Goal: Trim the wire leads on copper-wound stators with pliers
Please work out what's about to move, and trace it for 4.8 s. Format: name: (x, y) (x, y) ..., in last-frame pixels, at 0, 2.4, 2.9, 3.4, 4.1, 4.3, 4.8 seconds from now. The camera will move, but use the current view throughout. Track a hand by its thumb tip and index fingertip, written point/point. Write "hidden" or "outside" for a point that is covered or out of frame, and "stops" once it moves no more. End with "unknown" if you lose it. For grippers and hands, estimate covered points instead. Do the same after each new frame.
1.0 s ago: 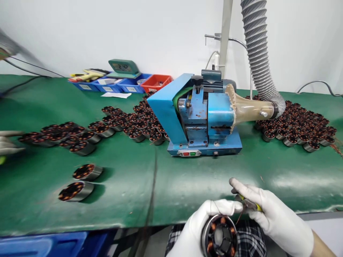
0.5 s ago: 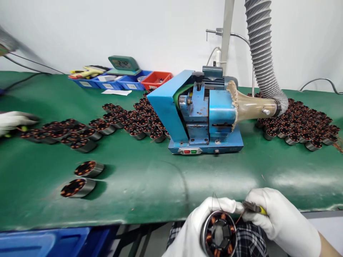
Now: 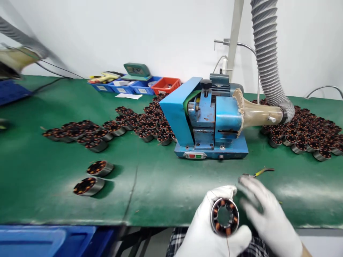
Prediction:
copper-wound stator: (225, 217) (304, 160) hidden hidden hidden hidden hidden
copper-wound stator: (88, 186) hidden hidden (176, 188) (214, 195) stops
right hand: (242, 199)/(240, 180) (298, 158)/(306, 154) unknown

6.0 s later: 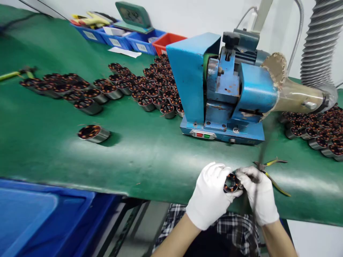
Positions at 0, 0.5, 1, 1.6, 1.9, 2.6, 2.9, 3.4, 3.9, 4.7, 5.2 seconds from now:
yellow-handled cutting pliers: (269, 170) (269, 170) (269, 170) (269, 170) (269, 170) (269, 170) (269, 170) (269, 170) (269, 170) (269, 170) (287, 176)
copper-wound stator: (232, 183) (228, 185) (226, 187) (237, 184) (233, 185) (223, 188) (226, 191) (232, 196) (223, 203) (220, 185) hidden
left hand: (242, 191)/(233, 175) (238, 195)/(232, 178) (245, 247)/(230, 167) (236, 187)/(237, 185) (234, 186)/(236, 189) (231, 196)/(231, 176) (235, 206)/(241, 188) (231, 200)/(241, 177) (232, 214)/(239, 195) (225, 196)/(226, 181) (240, 190)/(244, 190)
right hand: (239, 177)/(238, 180) (238, 177)/(237, 180) (249, 202)/(239, 192) (238, 182)/(238, 195) (263, 176)/(261, 173) (244, 185)/(232, 185) (244, 190)/(245, 203) (244, 191)/(246, 203) (241, 188)/(239, 197) (279, 171)/(271, 170) (280, 179)/(279, 169)

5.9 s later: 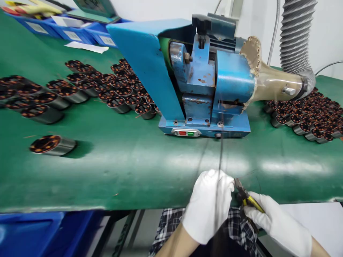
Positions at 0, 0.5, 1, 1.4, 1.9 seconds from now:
yellow-handled cutting pliers: (248, 200) (252, 201) (308, 145) (217, 157) (317, 150)
copper-wound stator: hidden hidden (198, 170) (175, 169) (176, 168)
left hand: (228, 186)/(232, 190) (216, 181)/(222, 183) (197, 167)/(199, 167) (178, 162)/(181, 161) (178, 164)/(182, 163)
right hand: (243, 208)/(239, 209) (248, 208)/(244, 217) (310, 141)/(309, 135) (218, 148)/(214, 143) (318, 140)/(304, 138)

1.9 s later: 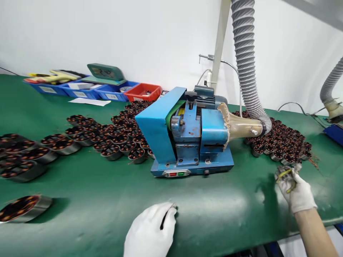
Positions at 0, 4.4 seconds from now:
yellow-handled cutting pliers: (288, 175) (253, 238)
right hand: (289, 165)/(280, 164) (250, 248)/(242, 248)

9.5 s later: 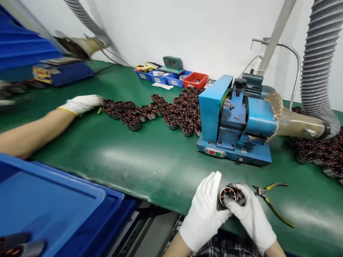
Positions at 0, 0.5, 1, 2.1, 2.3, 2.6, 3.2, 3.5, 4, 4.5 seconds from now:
copper-wound stator: (228, 197) (228, 199) (226, 200) (225, 200) (229, 201) (230, 203) (227, 201) (225, 200) (232, 217) (237, 217)
left hand: (230, 208)/(220, 176) (235, 211)/(226, 177) (234, 206)/(229, 187) (239, 227)/(228, 184) (247, 238)/(231, 177) (237, 206)/(235, 194) (233, 202)/(235, 206) (230, 214)/(228, 187) (242, 228)/(242, 203) (239, 225)/(245, 199)
right hand: (227, 199)/(227, 188) (272, 184)/(269, 180) (245, 192)/(243, 194) (253, 212)/(244, 199) (236, 216)/(229, 190) (238, 205)/(231, 205) (249, 206)/(244, 201) (241, 201)/(234, 198) (243, 206)/(245, 219) (250, 210)/(248, 220)

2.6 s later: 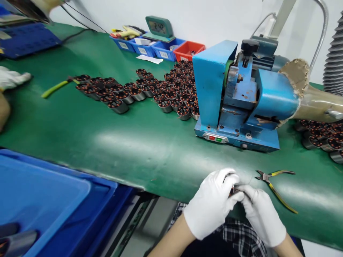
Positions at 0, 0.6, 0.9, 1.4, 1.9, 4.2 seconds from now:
copper-wound stator: (233, 191) (229, 189) (226, 188) (237, 212) (244, 213) hidden
left hand: (240, 195)/(238, 182) (236, 190)/(238, 194) (232, 201)/(229, 175) (247, 221)/(250, 197) (244, 218)/(254, 195) (242, 203)/(243, 206)
right hand: (240, 193)/(233, 192) (254, 194)/(247, 189) (244, 190)/(236, 186) (249, 199)/(251, 211) (258, 204)/(254, 213) unknown

